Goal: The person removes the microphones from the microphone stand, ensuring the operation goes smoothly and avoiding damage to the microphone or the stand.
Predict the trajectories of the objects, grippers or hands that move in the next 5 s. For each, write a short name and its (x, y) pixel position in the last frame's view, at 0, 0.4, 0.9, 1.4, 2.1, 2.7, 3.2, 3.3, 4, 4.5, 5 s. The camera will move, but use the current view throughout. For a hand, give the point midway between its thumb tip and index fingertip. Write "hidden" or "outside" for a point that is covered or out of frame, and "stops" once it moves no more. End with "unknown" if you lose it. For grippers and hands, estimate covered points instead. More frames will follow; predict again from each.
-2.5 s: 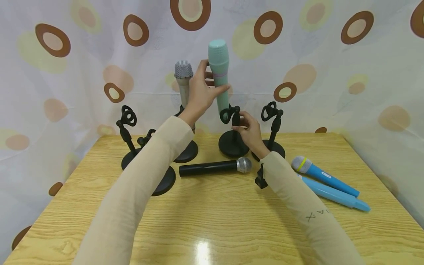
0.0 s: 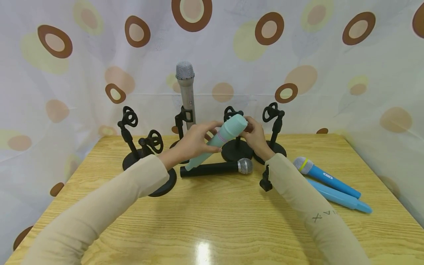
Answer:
mint green microphone: hidden (211, 161) (209, 177) (209, 188) (209, 191) stops

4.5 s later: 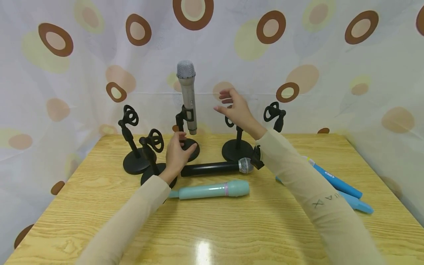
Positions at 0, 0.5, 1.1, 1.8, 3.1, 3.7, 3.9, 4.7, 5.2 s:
silver microphone: (189, 97) (189, 97) (189, 97) (189, 97) (201, 99) (208, 99) (209, 100) (213, 100) (215, 101)
black microphone stand with slotted clip: (182, 132) (182, 132) (182, 132) (182, 133) (187, 133) (190, 131) (190, 131) (193, 131) (195, 130)
left hand: (197, 138) (189, 134) (189, 128) (189, 128) (195, 128) (199, 128) (199, 127) (203, 126) (204, 126)
right hand: (222, 101) (213, 101) (204, 99) (195, 97) (203, 95) (210, 96) (211, 97) (216, 97) (217, 98)

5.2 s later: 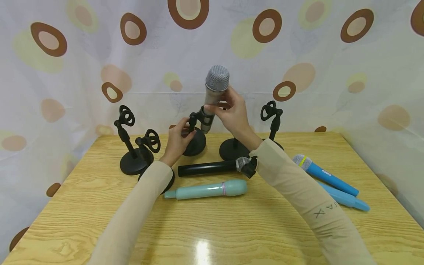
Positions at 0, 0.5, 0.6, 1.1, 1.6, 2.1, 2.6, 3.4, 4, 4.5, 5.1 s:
silver microphone: (211, 100) (213, 102) (213, 102) (216, 96) (219, 95) (222, 98) (223, 99) (230, 93) (233, 93) (236, 93) (267, 66)
right hand: (213, 98) (215, 100) (215, 101) (219, 95) (222, 92) (225, 95) (226, 97) (233, 89) (237, 89) (240, 88) (270, 59)

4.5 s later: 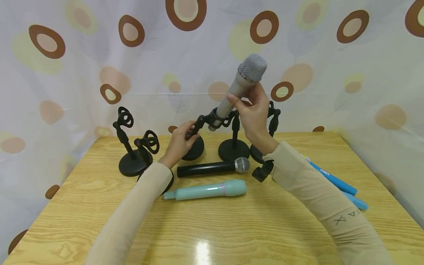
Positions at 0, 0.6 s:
silver microphone: (234, 93) (265, 67)
black microphone stand with slotted clip: (195, 132) (186, 134)
left hand: (206, 129) (196, 133)
right hand: (238, 89) (267, 60)

